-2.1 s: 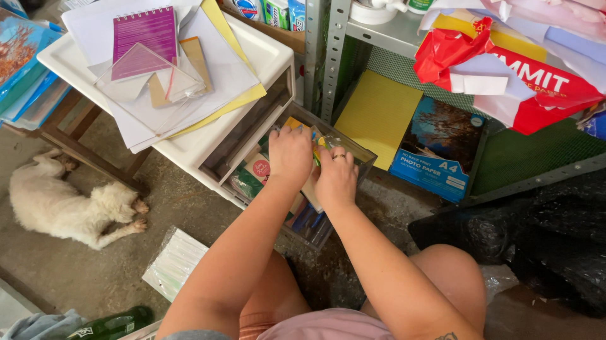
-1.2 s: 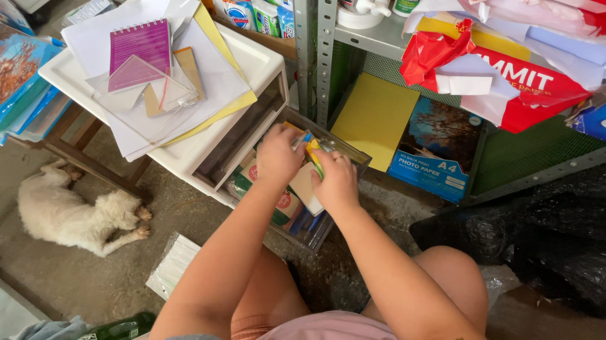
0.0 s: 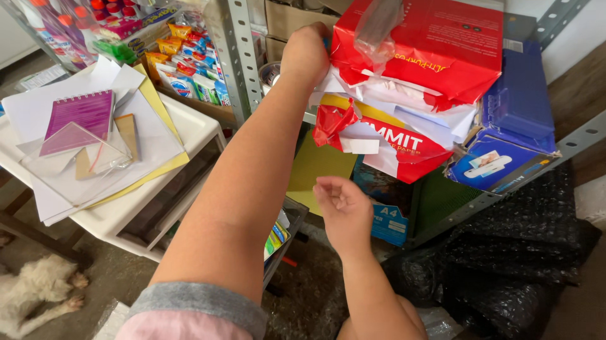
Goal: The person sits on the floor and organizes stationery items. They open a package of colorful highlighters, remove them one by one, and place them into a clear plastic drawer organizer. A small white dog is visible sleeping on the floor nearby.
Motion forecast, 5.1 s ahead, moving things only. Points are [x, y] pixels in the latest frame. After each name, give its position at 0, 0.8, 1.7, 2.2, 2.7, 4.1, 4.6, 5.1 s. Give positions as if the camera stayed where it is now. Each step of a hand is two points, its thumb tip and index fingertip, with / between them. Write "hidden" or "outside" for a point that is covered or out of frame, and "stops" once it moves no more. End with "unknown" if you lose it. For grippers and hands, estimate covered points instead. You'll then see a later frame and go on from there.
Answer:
white glue bottle with green label: [327, 45] [242, 110] [245, 233] hidden hidden hidden hidden [225, 262]
right hand: [317, 188]/[318, 182] [246, 124]/[258, 91] [241, 250]/[250, 227] [249, 245]/[243, 233] [253, 249]/[246, 240] [252, 250]/[248, 242] [253, 249]/[249, 242] [244, 253]/[250, 234]

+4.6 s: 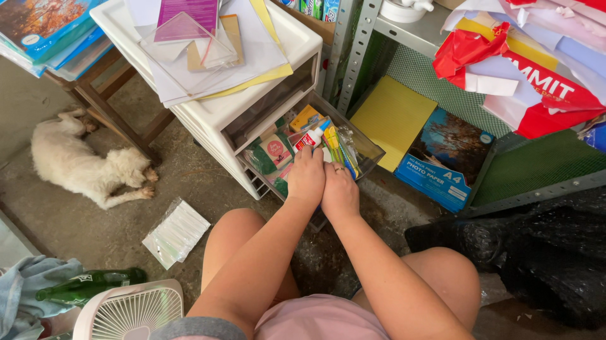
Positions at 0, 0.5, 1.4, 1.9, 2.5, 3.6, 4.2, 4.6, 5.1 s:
white glue bottle with green label: hidden [316, 173] [316, 173] [316, 173] [316, 173] [316, 173] [319, 169] [320, 170] [317, 160]
white glue bottle with red label: [310, 140] [310, 140] [310, 140] [310, 140] [310, 140] [310, 140] [309, 136] [309, 135] [319, 116]
small clear plastic box: [327, 153] [327, 153] [327, 153] [327, 153] [327, 153] [327, 153] [324, 153] [326, 153] [332, 142]
clear plastic lid: [187, 53] [187, 53] [202, 46] [217, 55] [331, 150] [326, 150] [325, 150] [326, 153] [327, 145]
left hand: [321, 163]/[318, 159] [252, 50]/[240, 38] [216, 45]/[164, 11] [242, 22]/outside [327, 129]/[318, 111] [297, 132]/[297, 134] [299, 144]/[291, 147] [310, 159]/[298, 150] [313, 142]/[303, 131]
right hand: [327, 174]/[323, 167] [316, 176]/[325, 160] [215, 80]/[229, 76] [281, 83]/[280, 83] [362, 166]/[364, 162] [361, 164]/[363, 158] [348, 147]/[349, 145] [330, 141]/[332, 135] [350, 149]/[349, 131]

